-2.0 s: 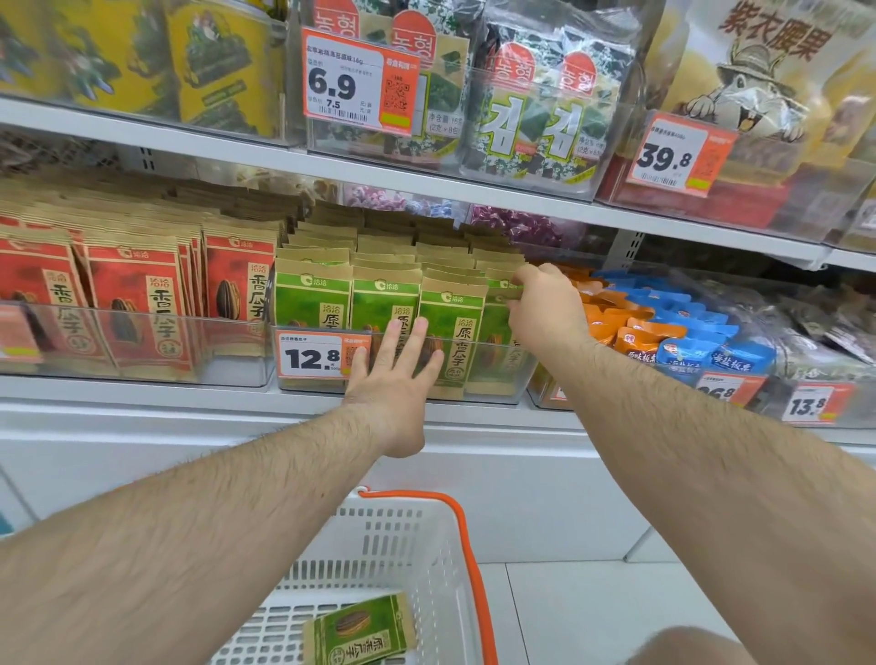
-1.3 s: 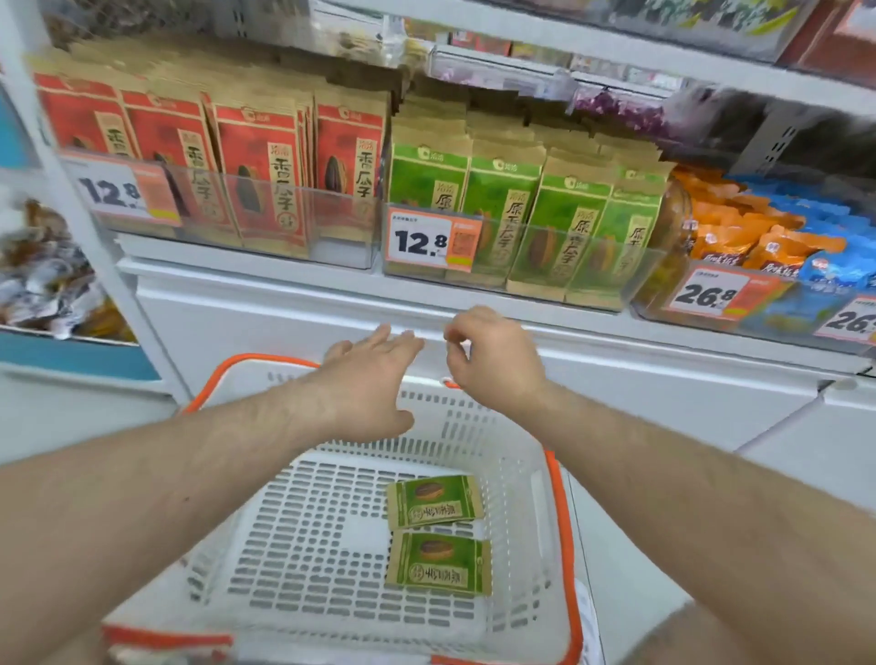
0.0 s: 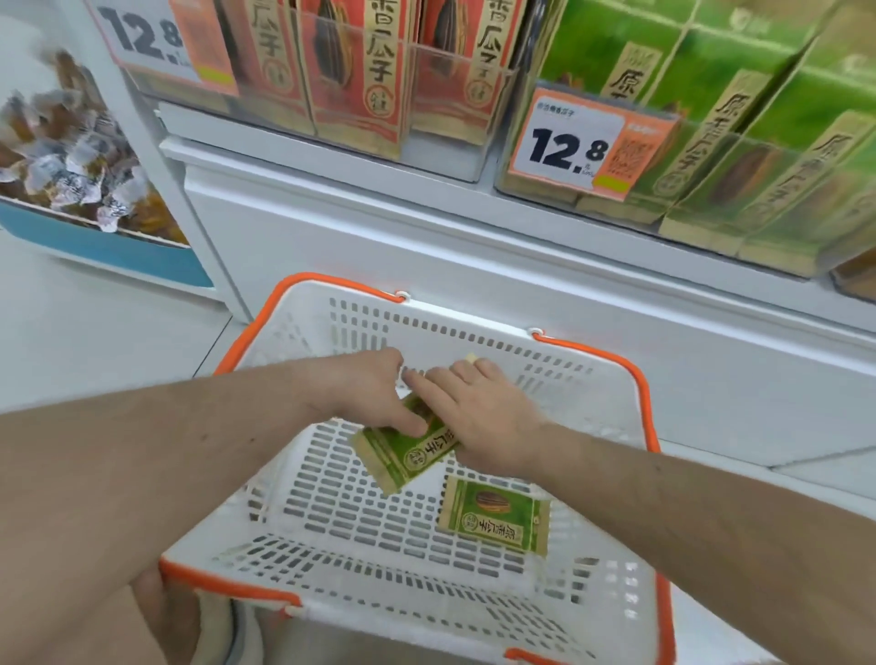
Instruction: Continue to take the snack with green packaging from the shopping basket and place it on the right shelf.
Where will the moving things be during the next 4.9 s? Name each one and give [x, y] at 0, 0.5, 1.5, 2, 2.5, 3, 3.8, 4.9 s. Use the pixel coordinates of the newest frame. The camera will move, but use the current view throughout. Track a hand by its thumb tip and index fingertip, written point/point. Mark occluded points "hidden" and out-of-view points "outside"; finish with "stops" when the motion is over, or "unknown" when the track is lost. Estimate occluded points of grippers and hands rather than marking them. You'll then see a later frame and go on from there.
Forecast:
green sunflower seed packet: [411, 441] [508, 367] outside outside [859, 189] [874, 180] [845, 181] [874, 201]
left hand: [426, 431]/[404, 384] [513, 388]/[511, 364] [824, 266]/[794, 179] [772, 248]/[761, 168] [754, 268]/[736, 199] [754, 273]/[741, 207] [749, 291]/[744, 233] [487, 404]/[481, 375]
right hand: [454, 441]/[410, 368] [578, 369]/[605, 256] outside outside outside outside outside [488, 498]/[506, 488]

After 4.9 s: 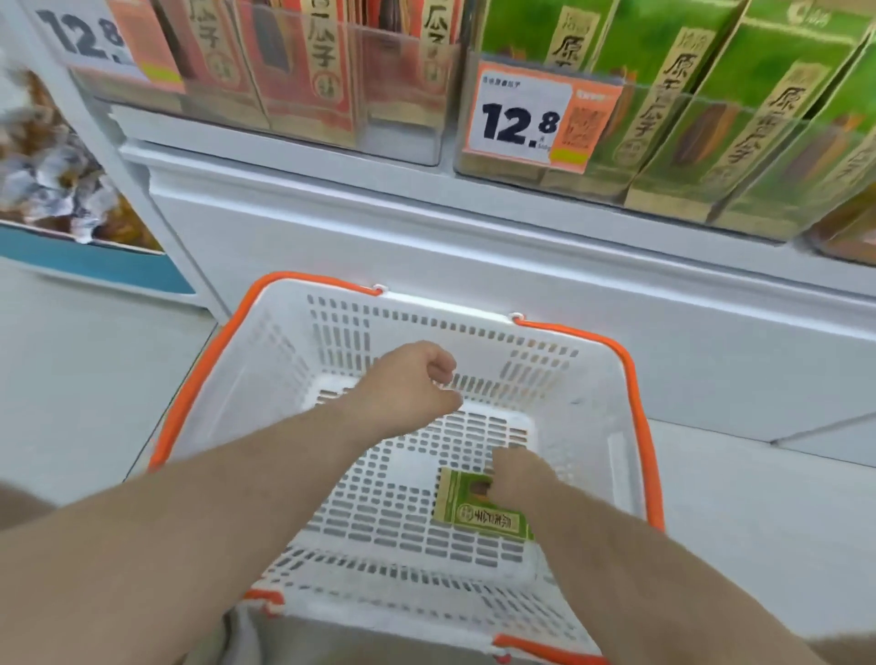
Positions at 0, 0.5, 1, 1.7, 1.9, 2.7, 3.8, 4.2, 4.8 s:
green sunflower seed packet: [482, 505] [461, 492] [462, 447] [762, 240] outside outside outside outside outside
left hand: [462, 391]/[455, 363] [439, 409]/[431, 380] [473, 448]/[473, 418] [634, 308]/[648, 260] [632, 127]/[643, 45] outside outside [713, 18]/outside [855, 72]/outside
right hand: [478, 488]/[496, 478] [484, 520]/[477, 464] [503, 438]/[430, 357] [686, 223]/[709, 191] outside outside outside outside outside

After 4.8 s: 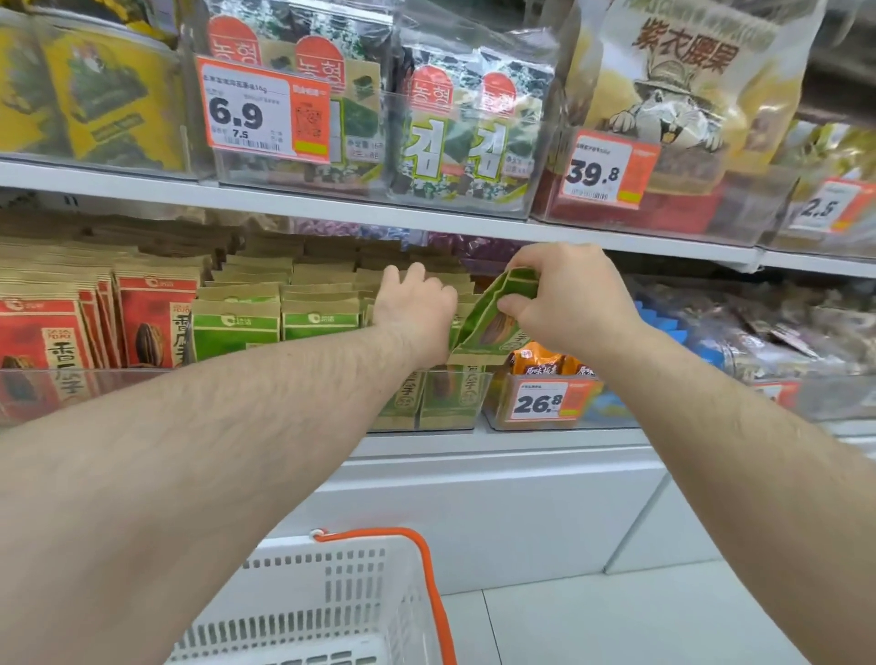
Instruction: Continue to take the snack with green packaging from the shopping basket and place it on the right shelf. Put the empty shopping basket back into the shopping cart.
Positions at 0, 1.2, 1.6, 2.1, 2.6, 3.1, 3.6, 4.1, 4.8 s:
green sunflower seed packet: [493, 318] [455, 375] [456, 373] [461, 371] [481, 352] [481, 352] [481, 352] [481, 352] hidden
white shopping basket with orange handles: [315, 606] [315, 606] [315, 606] [315, 606] [315, 606] [315, 606] [315, 606] outside outside
left hand: [444, 340]/[440, 300] [439, 294]/[447, 300] [438, 292]/[451, 302] [448, 288]/[445, 305] [275, 427]/[292, 414] [137, 506]/[163, 480] [161, 451]/[187, 424] outside outside
right hand: [501, 293]/[504, 277] [449, 359]/[443, 345] [444, 332]/[440, 316] [445, 328]/[446, 310] [325, 462]/[320, 464] [266, 478]/[259, 448] [272, 393]/[281, 290] [223, 604]/[233, 559] [139, 643]/[188, 646]

